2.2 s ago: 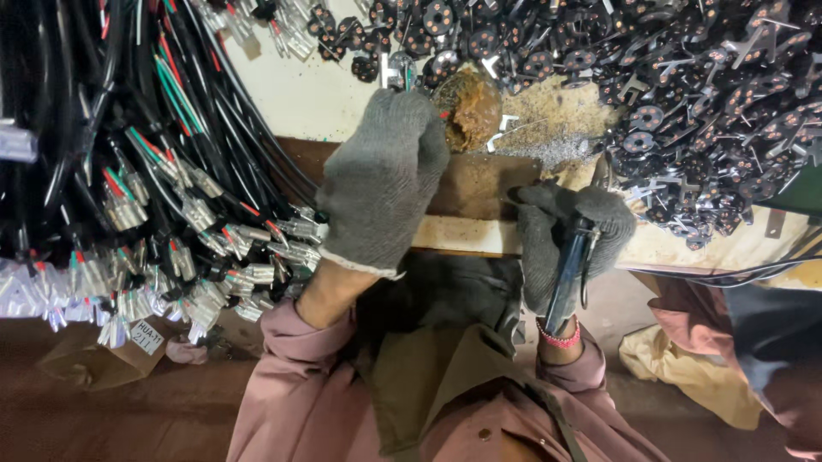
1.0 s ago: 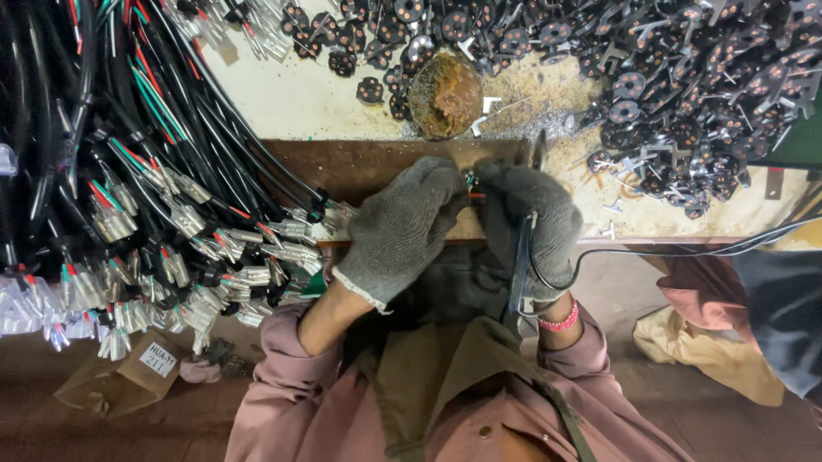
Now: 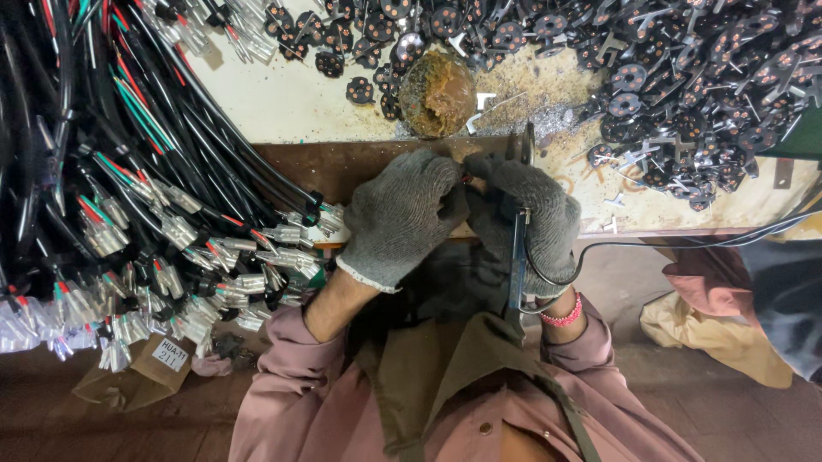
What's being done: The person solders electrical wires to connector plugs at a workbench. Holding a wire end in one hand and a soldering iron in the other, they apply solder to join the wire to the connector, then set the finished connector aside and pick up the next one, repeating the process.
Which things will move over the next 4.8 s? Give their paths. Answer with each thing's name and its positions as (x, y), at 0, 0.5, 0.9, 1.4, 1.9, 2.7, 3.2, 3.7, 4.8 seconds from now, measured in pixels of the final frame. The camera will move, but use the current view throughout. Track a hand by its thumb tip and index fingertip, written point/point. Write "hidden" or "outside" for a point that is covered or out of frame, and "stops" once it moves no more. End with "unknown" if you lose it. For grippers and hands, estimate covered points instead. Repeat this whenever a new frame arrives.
blue-handled soldering iron: (521, 231) (533, 256) (533, 264) (525, 270) (528, 257) (512, 266) (514, 262) (514, 266) (561, 184)
round black connector with metal tab: (471, 177) (467, 179) (466, 179) (465, 181) hidden hidden hidden hidden (439, 173)
left hand: (457, 190)/(452, 180) (457, 188)/(452, 178) (462, 198)/(454, 187) (466, 211)/(461, 186) (468, 190)/(463, 181) (471, 223)/(459, 190) (466, 200)/(458, 182) (464, 215)/(457, 191) (434, 186)/(433, 177)
right hand: (475, 198)/(486, 169) (504, 241)/(517, 216) (500, 254)/(512, 229) (495, 249)/(499, 231) (492, 235)/(503, 219) (487, 252)/(495, 229) (480, 250)/(493, 225) (493, 256)/(504, 240) (508, 121)/(539, 97)

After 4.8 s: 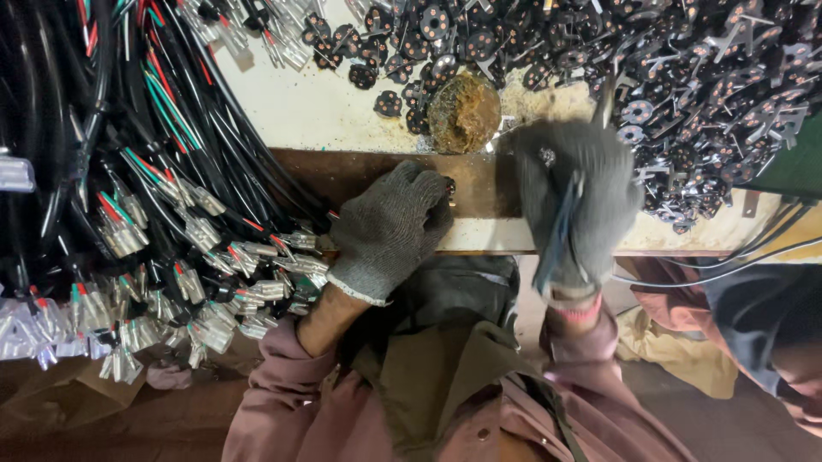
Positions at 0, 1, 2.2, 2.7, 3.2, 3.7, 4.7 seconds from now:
blue-handled soldering iron: (568, 205) (551, 253) (556, 262) (587, 236) (584, 232) (575, 228) (546, 278)
black cable with red and green wires: hidden hidden hidden hidden (234, 113) (235, 86) (497, 242)
round black connector with copper contacts: hidden (536, 161) (581, 112) stops
left hand: (441, 200)/(441, 191) (442, 200)/(438, 189) (473, 218)/(472, 207) (482, 283)/(496, 246) (333, 181)/(272, 149) (342, 198)/(338, 165) (478, 269)/(476, 243)
right hand: (519, 144)/(552, 124) (519, 211)/(522, 191) (519, 228)/(517, 221) (536, 203)/(550, 197) (556, 189)/(591, 178) (551, 189)/(579, 189) (500, 243)/(519, 214)

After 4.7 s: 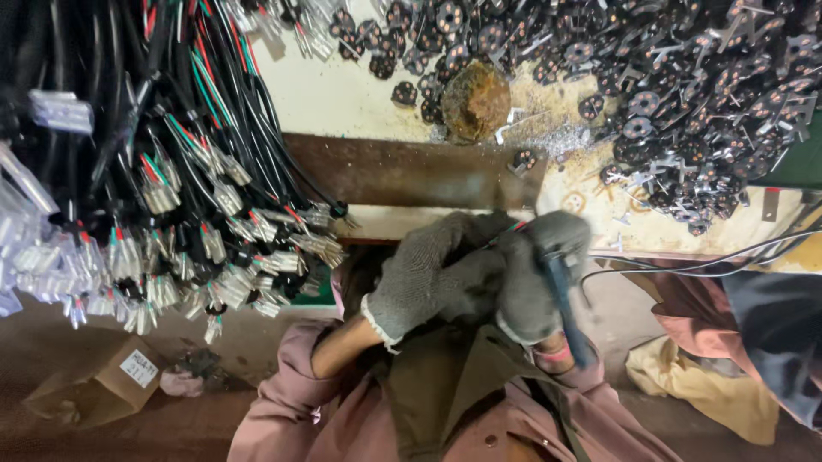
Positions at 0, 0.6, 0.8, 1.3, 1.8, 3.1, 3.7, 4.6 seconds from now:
blue-handled soldering iron: (557, 276) (568, 257) (569, 274) (567, 264) (545, 276) (569, 245) (535, 247) (540, 268)
black cable with red and green wires: (507, 234) (496, 230) (495, 229) (491, 224) (479, 218) (459, 159) (467, 193) (471, 188)
round black connector with metal tab: (523, 160) (523, 160) (523, 160) (523, 160) (523, 160) (523, 160) (494, 185) (481, 182)
left hand: (488, 262)/(487, 237) (470, 247)/(478, 224) (472, 244)/(480, 220) (475, 248)/(477, 224) (467, 233)/(472, 225) (458, 178)/(444, 178) (462, 201)/(455, 191) (472, 204)/(467, 193)
right hand: (512, 240)/(531, 212) (494, 239)/(509, 220) (492, 247)/(518, 240) (498, 242)/(509, 230) (491, 240)/(510, 228) (532, 190)/(562, 186) (494, 198)/(512, 178) (500, 248)/(513, 232)

